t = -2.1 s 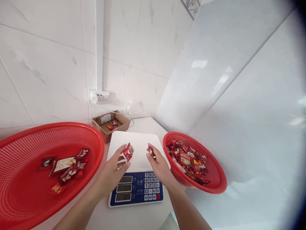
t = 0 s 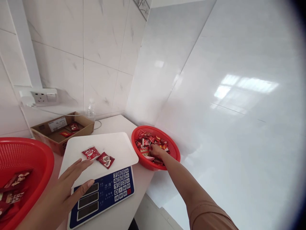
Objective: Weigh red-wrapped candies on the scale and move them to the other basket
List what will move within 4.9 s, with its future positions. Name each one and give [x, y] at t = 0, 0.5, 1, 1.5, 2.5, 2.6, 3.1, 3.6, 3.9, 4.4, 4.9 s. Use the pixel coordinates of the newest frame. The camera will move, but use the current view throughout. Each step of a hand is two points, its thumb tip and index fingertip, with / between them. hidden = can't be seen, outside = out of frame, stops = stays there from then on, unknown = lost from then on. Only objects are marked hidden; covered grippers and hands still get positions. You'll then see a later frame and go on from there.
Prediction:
dark red candy packet: hidden hidden hidden [136, 140] [110, 159] [110, 159] [110, 159] [113, 158] [113, 158] [112, 161] [112, 161]
left hand: [87, 178]/[90, 161] [87, 179]/[89, 161] [85, 179]/[89, 161] [87, 178]/[91, 162] [80, 176]/[84, 160] [80, 176]/[83, 160] [80, 175]/[84, 159] [79, 177]/[83, 160] [78, 176]/[82, 160] [73, 173]/[76, 158] [74, 171]/[76, 159]
right hand: [147, 149]/[148, 150] [145, 147]/[146, 144] [146, 143]/[147, 141] [138, 135]/[139, 133] [105, 149]/[107, 135] [107, 144]/[108, 134] [108, 143]/[106, 137] [99, 175]/[96, 167] [110, 163]/[110, 152] [132, 158]/[132, 150] [144, 160]/[145, 157]

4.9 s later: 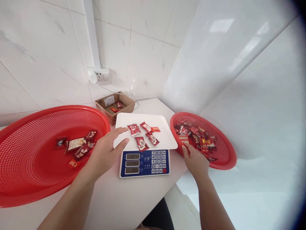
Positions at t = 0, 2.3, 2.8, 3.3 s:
small orange-red candy: hidden hidden [162, 129] [141, 134]
right hand: [185, 146]/[184, 144] [194, 130]/[194, 133] [163, 124]/[159, 125] [180, 139]/[178, 133]

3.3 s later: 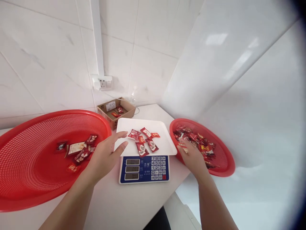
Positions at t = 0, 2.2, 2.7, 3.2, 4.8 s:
right hand: [179, 146]/[177, 139] [183, 152]/[182, 149] stops

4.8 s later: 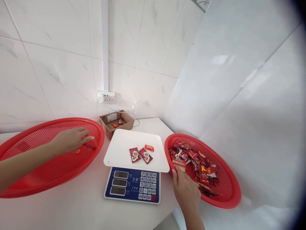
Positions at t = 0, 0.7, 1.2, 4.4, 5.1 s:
dark red candy packet: [145, 155] [154, 155] [139, 143] hidden hidden
left hand: [94, 136]/[89, 140] [158, 161]/[158, 152] [143, 150]/[141, 146] [125, 164]/[128, 157] [120, 159]/[123, 153]
right hand: [175, 171]/[176, 167] [175, 170]/[175, 167] [175, 170]/[176, 167] [171, 155]/[171, 154] [154, 142]/[153, 140]

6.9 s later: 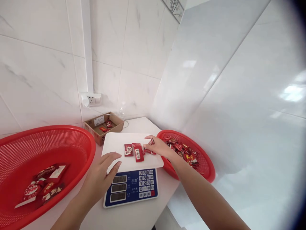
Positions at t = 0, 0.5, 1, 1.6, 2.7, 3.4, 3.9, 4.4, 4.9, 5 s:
red candy packet with barcode: [138, 152] [130, 160] stops
left hand: [119, 162]/[121, 157] [117, 161]/[119, 156] [116, 160]/[118, 155] [115, 160]/[117, 155] [114, 158]/[115, 153] stops
right hand: [144, 146]/[145, 140] [142, 154]/[146, 135] [145, 146]/[149, 137] [147, 151]/[147, 143] [171, 163]/[171, 164] [180, 152]/[178, 155] unknown

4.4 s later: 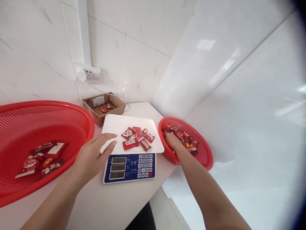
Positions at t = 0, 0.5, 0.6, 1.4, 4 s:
left hand: [114, 142]/[115, 137] [113, 141]/[114, 137] [113, 142]/[114, 137] [114, 150]/[113, 143] unknown
right hand: [164, 136]/[163, 137] [176, 129]/[174, 129] [179, 132]/[176, 132] [177, 151]/[172, 149] [177, 151]/[172, 149]

